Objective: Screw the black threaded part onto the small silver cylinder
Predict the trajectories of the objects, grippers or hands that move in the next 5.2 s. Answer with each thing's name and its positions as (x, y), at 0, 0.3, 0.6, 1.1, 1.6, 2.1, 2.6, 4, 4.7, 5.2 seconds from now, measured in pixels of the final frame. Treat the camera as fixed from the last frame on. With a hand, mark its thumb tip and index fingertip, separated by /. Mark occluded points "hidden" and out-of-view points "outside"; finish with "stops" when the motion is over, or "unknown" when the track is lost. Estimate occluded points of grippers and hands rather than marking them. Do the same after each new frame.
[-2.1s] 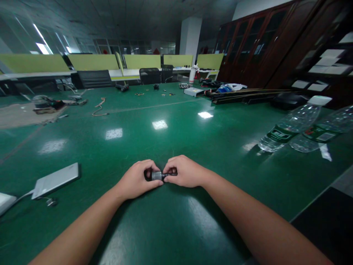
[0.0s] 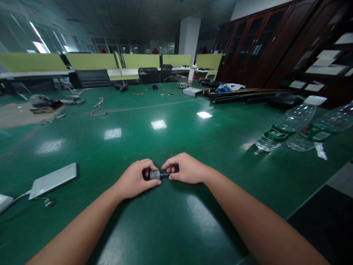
right hand: (171, 178)/(163, 173) (168, 176)/(161, 171) (169, 178)/(162, 173) (164, 178)/(162, 175) (166, 179)/(164, 176) (169, 179)/(167, 176) (176, 178)/(173, 175) (168, 179)/(163, 173) (165, 178)/(163, 176) (168, 178)/(165, 176)

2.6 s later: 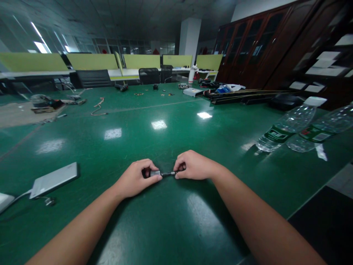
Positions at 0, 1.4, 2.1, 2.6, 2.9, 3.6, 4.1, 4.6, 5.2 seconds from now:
right hand: (177, 177)/(174, 175) (170, 179)/(164, 173) (167, 177)/(164, 175) (169, 177)/(166, 175) (170, 177)/(167, 175) (173, 177)/(170, 174) (175, 177)/(173, 174) (182, 174)/(179, 172) (173, 177)/(163, 170)

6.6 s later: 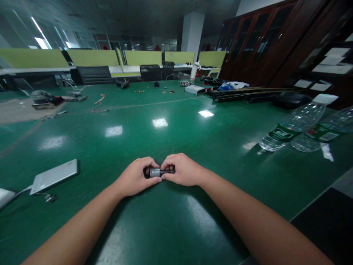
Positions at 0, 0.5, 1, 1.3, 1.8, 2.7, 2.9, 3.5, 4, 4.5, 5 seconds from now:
right hand: (164, 176)/(162, 173) (165, 176)/(164, 174) (168, 176)/(166, 174) (170, 176)/(168, 174) (174, 176)/(172, 174) (175, 174)/(173, 172) (174, 178)/(163, 170) (171, 175)/(168, 172) (165, 176)/(163, 174) (166, 177)/(165, 175) (169, 177)/(166, 175)

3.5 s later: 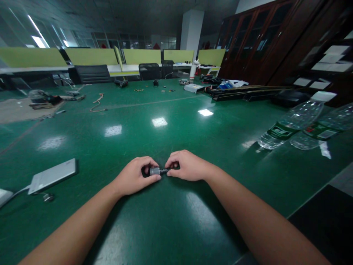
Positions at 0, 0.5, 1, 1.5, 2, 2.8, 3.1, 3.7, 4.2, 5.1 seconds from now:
right hand: (169, 174)/(166, 171) (163, 174)/(161, 173) (164, 175)/(162, 174) (166, 176)/(164, 174) (171, 176)/(168, 174) (181, 173)/(178, 171) (173, 175)/(164, 170) (167, 176)/(164, 173) (162, 174)/(160, 172) (165, 175)/(163, 173)

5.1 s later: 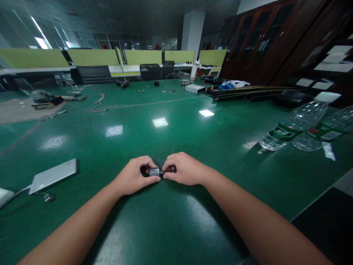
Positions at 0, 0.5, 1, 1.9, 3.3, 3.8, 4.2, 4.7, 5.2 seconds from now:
left hand: (159, 178)/(155, 173) (160, 178)/(155, 173) (159, 179)/(155, 174) (159, 180)/(155, 173) (159, 170)/(161, 171) (161, 179)/(156, 174) stops
right hand: (165, 176)/(163, 174) (169, 176)/(167, 174) (178, 174)/(176, 172) (170, 177)/(162, 169) (166, 178)/(162, 174) (165, 176)/(162, 174) (166, 177)/(164, 175) (168, 177)/(166, 175) (174, 176)/(171, 173)

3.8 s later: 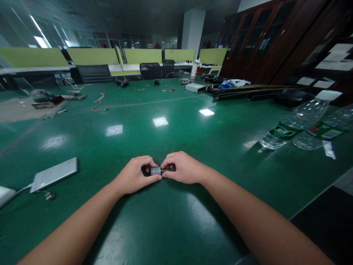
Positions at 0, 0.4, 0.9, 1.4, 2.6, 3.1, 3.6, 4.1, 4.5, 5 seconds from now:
right hand: (164, 175)/(161, 172) (165, 175)/(163, 173) (167, 175)/(165, 173) (173, 175)/(170, 172) (170, 175)/(164, 169) (164, 174)/(162, 172) (168, 175)/(163, 173) (169, 176)/(164, 173) (171, 175)/(165, 173) (175, 175)/(168, 173)

